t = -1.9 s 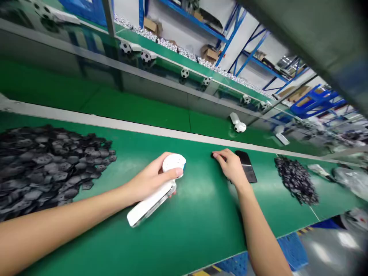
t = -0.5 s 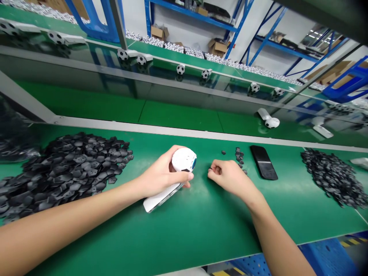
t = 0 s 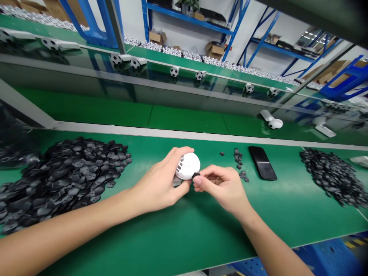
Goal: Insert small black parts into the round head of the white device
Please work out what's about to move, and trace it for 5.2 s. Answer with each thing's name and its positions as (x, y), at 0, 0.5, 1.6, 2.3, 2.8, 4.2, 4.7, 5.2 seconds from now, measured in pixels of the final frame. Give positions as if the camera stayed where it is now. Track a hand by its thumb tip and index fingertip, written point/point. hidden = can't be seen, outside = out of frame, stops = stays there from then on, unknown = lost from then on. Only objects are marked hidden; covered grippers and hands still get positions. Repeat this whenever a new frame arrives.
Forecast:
white device with round head: (185, 169) (187, 172) (186, 165) (179, 156) (179, 156) (181, 159) (177, 154) (179, 156)
small black plastic part: (222, 153) (222, 153) hidden (193, 171) (189, 172) hidden hidden hidden
left hand: (191, 181)/(192, 153) (199, 187)/(194, 156) (189, 184)/(195, 166) (186, 174)/(186, 150) (194, 183)/(187, 151) (194, 176)/(189, 155) (190, 168)/(185, 151) (192, 173)/(187, 154)
right hand: (193, 181)/(196, 182) (192, 179)/(199, 187) (219, 155)/(218, 157) (195, 173)/(194, 170) (190, 174)/(193, 173) (200, 169)/(190, 157) (238, 153)/(237, 150) (213, 165)/(210, 165)

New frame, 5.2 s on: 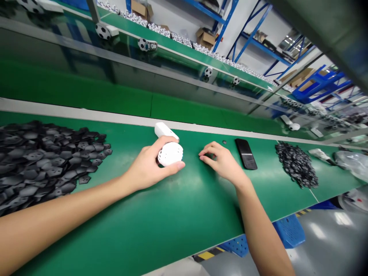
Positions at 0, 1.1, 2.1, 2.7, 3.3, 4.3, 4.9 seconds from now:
white device with round head: (168, 147) (171, 143) (173, 141) (178, 146) (178, 144) (181, 145) (192, 149)
small black plastic part: hidden hidden hidden hidden (208, 150) (183, 164) hidden
left hand: (182, 164)/(177, 145) (179, 166)/(179, 157) (189, 174)/(184, 160) (185, 171)/(187, 163) (183, 169)/(172, 127) (183, 171)/(184, 154) (195, 181)/(190, 156)
right hand: (202, 157)/(199, 157) (189, 163)/(190, 168) (176, 171)/(186, 175) (210, 147)/(203, 151) (207, 152)/(209, 150) (182, 165)/(186, 168) (179, 172)/(182, 169)

